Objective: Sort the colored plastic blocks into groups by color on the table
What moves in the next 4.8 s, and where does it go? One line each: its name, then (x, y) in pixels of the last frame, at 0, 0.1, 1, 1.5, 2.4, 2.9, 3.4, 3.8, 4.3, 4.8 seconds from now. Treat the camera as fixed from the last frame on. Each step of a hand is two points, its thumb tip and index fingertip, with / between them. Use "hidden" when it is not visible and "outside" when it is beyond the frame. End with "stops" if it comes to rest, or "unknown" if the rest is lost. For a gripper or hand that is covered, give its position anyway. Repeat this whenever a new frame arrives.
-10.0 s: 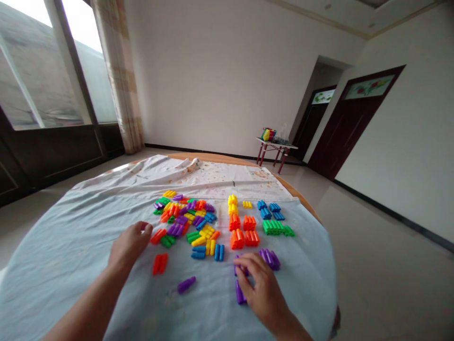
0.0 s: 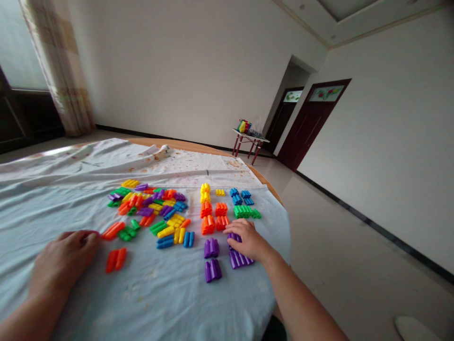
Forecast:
purple ridged block: hidden hidden hidden hidden (141, 258) (138, 274) stops
left hand: (98, 231)/(99, 237) (98, 232)/(99, 236) (95, 234)/(100, 237) (94, 234)/(100, 237) (99, 234)/(105, 238) (101, 236)/(108, 236) (97, 235)/(104, 239) (95, 235)/(100, 237) stops
right hand: (229, 242)/(223, 235) (227, 244)/(222, 237) (187, 228)/(179, 223) (143, 199)/(156, 190) (132, 263)/(128, 250) (126, 226)/(121, 218) (155, 229)/(163, 226) (162, 240)/(156, 228) (208, 204)/(207, 199) (205, 208)/(204, 203)

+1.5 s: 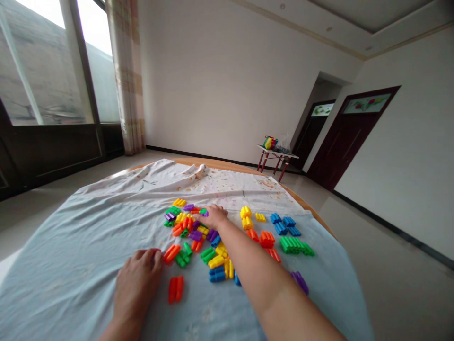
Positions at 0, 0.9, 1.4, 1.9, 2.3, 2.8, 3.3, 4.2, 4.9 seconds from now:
orange ridged block: hidden hidden hidden (211, 271) (211, 271) (211, 271) (211, 271) (213, 283) (263, 248)
purple ridged block: hidden (202, 286) (199, 305) stops
right hand: (194, 219)/(203, 209) (198, 295)/(192, 277) (184, 247)/(179, 238) (214, 257)/(217, 252) (221, 270)/(214, 254) (258, 231)/(256, 225) (255, 235)/(253, 229) (209, 298)/(208, 279) (255, 252)/(264, 241)

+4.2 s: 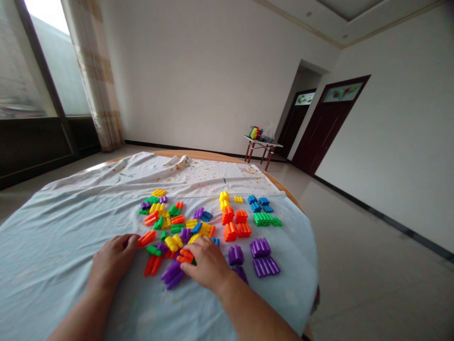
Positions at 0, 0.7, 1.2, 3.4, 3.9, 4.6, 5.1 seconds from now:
orange ridged block: (186, 256) (234, 224) (230, 226) stops
green ridged block: (190, 264) (190, 264) (190, 264) (280, 233) (265, 230) stops
right hand: (180, 267)/(181, 252) (225, 228)/(235, 219) (200, 253)/(200, 240) (280, 238)/(278, 229) (265, 236)/(266, 230) (232, 237)/(227, 232) (178, 228)/(171, 225)

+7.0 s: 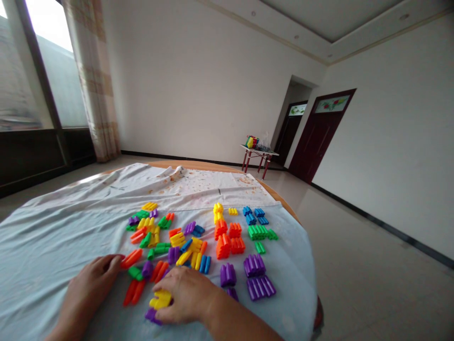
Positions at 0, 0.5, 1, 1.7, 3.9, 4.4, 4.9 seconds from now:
yellow ridged block: hidden (184, 248) (218, 211) (218, 216) stops

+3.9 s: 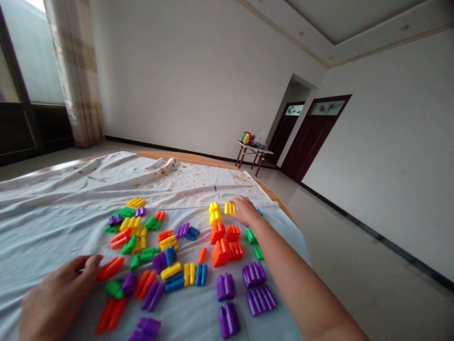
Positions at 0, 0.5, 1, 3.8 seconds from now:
right hand: (233, 215)/(229, 203) (233, 210)/(230, 205) (219, 209)/(213, 200) (205, 235)/(201, 229)

